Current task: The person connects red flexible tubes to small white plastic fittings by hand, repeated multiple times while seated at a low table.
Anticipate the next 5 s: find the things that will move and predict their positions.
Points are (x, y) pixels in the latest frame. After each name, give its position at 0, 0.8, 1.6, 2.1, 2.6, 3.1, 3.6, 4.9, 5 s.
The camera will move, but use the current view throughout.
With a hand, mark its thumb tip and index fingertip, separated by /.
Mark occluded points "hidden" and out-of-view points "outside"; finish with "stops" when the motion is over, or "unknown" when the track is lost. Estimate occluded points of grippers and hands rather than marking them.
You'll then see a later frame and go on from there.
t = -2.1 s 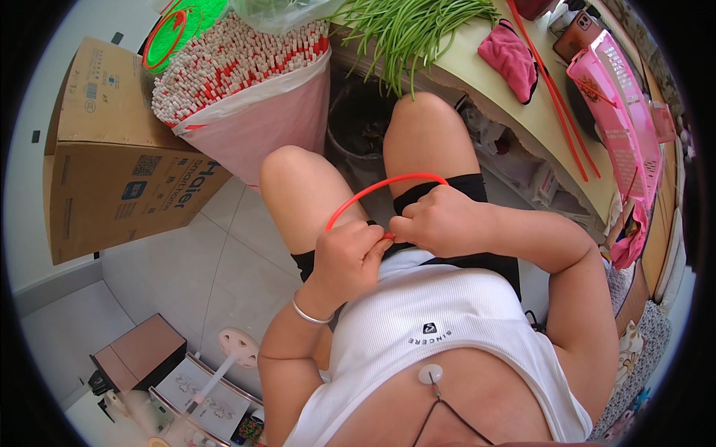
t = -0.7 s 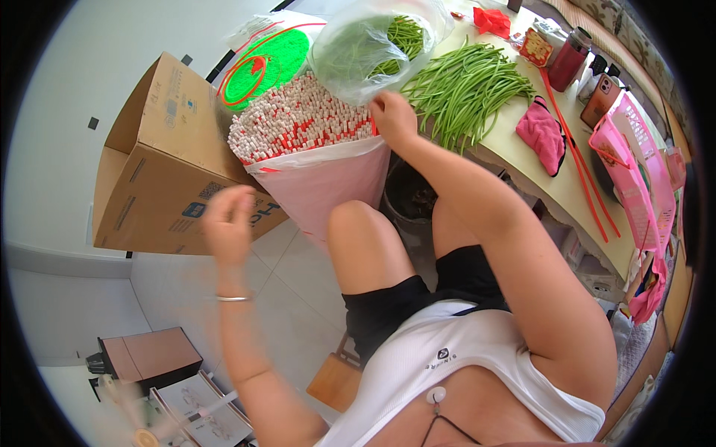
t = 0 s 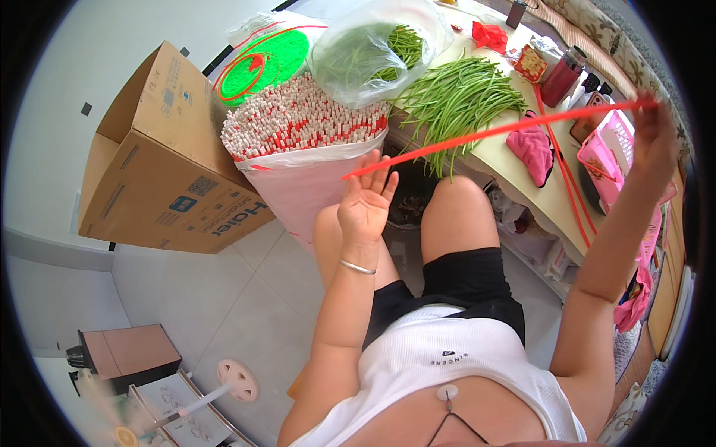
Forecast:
red flexible tube: (498, 131) (452, 238) (418, 232) (412, 247) (98, 67) hidden hidden hidden hidden
red flexible tube: hidden hidden hidden hidden hidden (373, 126) (499, 106) (418, 228) (417, 230)
left hand: (352, 172)/(370, 157) (304, 332)/(313, 332) (407, 295)/(408, 292) (407, 288)/(403, 288) (84, 139)/(79, 128) (253, 186)/(251, 177) (388, 190)/(398, 166) (411, 293)/(405, 290) (412, 289)/(405, 287)
right hand: (655, 111)/(649, 104) (580, 246)/(568, 249) (434, 296)/(436, 290) (430, 291)/(438, 281) (393, 148)/(393, 146) (369, 104)/(375, 105) unknown

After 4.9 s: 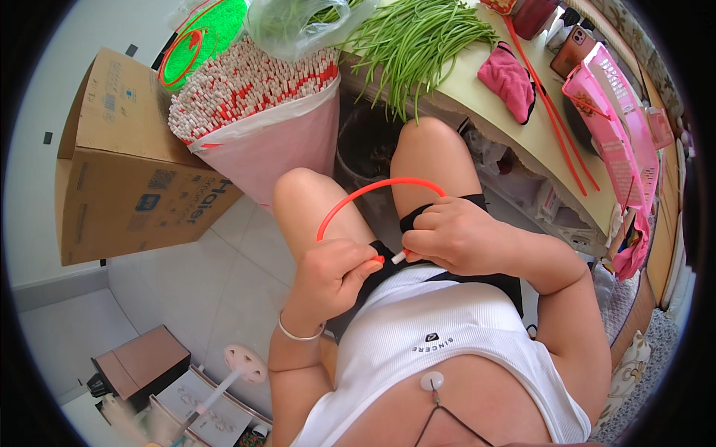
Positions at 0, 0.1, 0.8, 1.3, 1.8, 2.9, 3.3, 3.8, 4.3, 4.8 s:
red flexible tube: (378, 184) (378, 186) (384, 194) (194, 120) hidden hidden hidden hidden hidden hidden
red flexible tube: hidden hidden hidden hidden hidden outside (437, 108) (391, 154) (374, 192) (374, 196)
left hand: (380, 261)/(373, 258) (381, 256)/(374, 254) (383, 255)/(387, 242) (179, 182)/(171, 165) (129, 153)/(125, 146) (339, 194)/(344, 181) (294, 154)/(308, 129) (226, 191)/(229, 173) (372, 273)/(364, 268) (377, 257)/(373, 253)
right hand: (415, 259)/(419, 250) (412, 257)/(414, 249) (410, 249)/(410, 242) (365, 119)/(356, 91) (328, 75)/(335, 78) unknown

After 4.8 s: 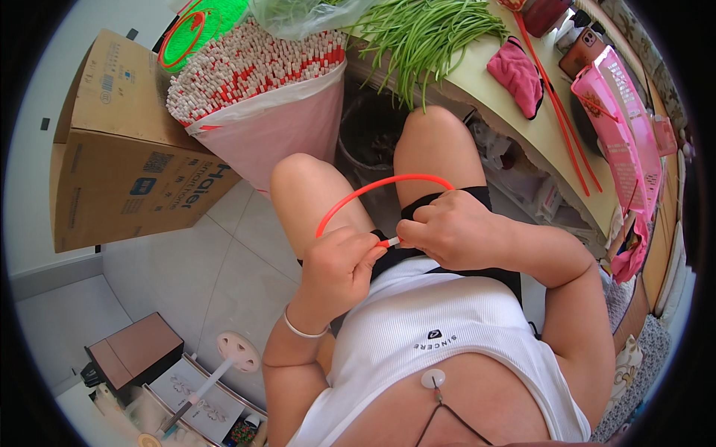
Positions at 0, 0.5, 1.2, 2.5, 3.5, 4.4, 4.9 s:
red flexible tube: (378, 183) (371, 184) (63, 110) hidden hidden hidden hidden
red flexible tube: hidden hidden hidden (456, 58) (399, 184) (393, 176) (388, 176)
left hand: (380, 247)/(376, 243) (379, 239)/(377, 237) (88, 132)/(83, 127) (326, 128)/(342, 102) (319, 331)/(317, 327) (392, 240)/(388, 239) (393, 227)/(391, 225)
right hand: (419, 244)/(413, 239) (404, 237)/(398, 228) (330, 61)/(334, 61) unknown

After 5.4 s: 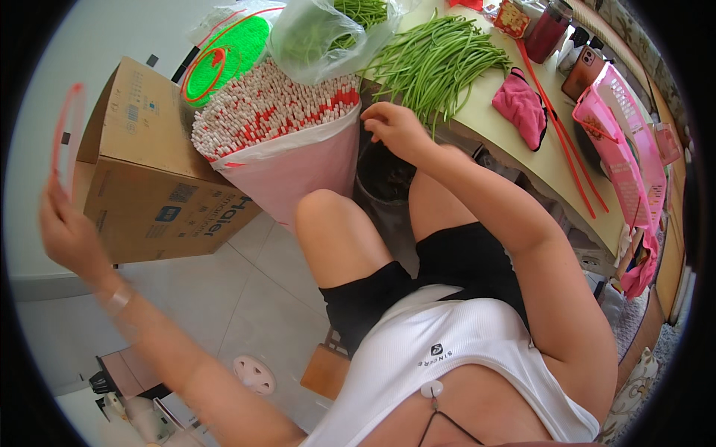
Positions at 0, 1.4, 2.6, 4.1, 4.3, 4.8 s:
red flexible tube: hidden (449, 137) (392, 224) (45, 137) (79, 144) hidden
left hand: (58, 186)/(54, 174) (316, 186)/(321, 155) (391, 287)/(391, 282) (34, 175)/(27, 174) (85, 168)/(79, 160) (317, 227)/(320, 219)
right hand: (366, 126)/(363, 122) (608, 113)/(604, 104) (425, 281)/(420, 277) (338, 115)/(338, 112) (337, 105)/(342, 104) (284, 57)/(293, 56)

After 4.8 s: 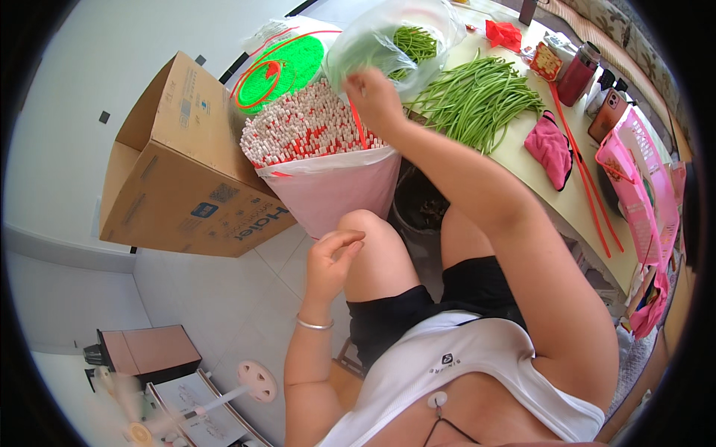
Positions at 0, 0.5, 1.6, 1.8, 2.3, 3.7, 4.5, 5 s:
red flexible tube: (358, 123) (487, 96) (431, 244) (427, 239) (428, 243) (352, 200) hidden hidden
left hand: (356, 242)/(360, 236) (384, 197)/(389, 169) (413, 320)/(410, 316) (420, 305)/(418, 301) (423, 298)/(421, 294) (327, 245)/(329, 239) (305, 255)/(304, 241) (370, 255)/(374, 247)
right hand: (344, 82)/(351, 83) (636, 36)/(628, 25) (474, 310)/(474, 300) (450, 303)/(452, 295) (456, 296)/(451, 292) (419, 211)/(412, 188) (366, 135)/(373, 133) (343, 112)/(347, 108)

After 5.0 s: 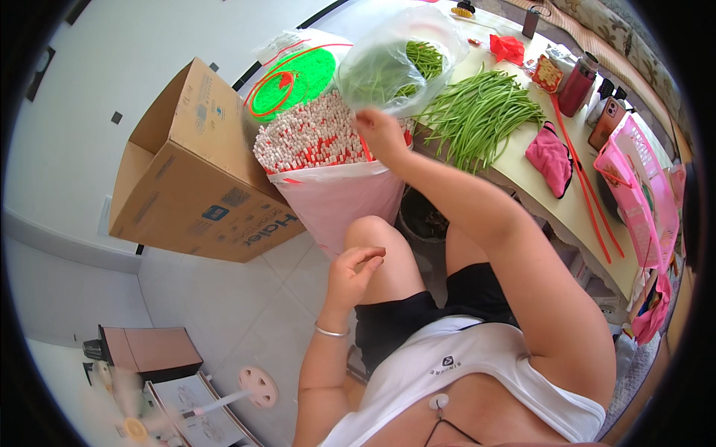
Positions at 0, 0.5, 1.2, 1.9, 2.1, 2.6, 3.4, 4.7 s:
red flexible tube: (366, 148) (385, 173) (429, 237) (431, 259) (433, 255) (430, 259) (156, 113) hidden
left hand: (375, 260)/(379, 252) (371, 208)/(393, 196) (272, 242)/(284, 248) (421, 310)/(419, 307) (424, 309)/(423, 305) (426, 301)/(423, 299) (150, 149)/(141, 141) (325, 222)/(333, 201)

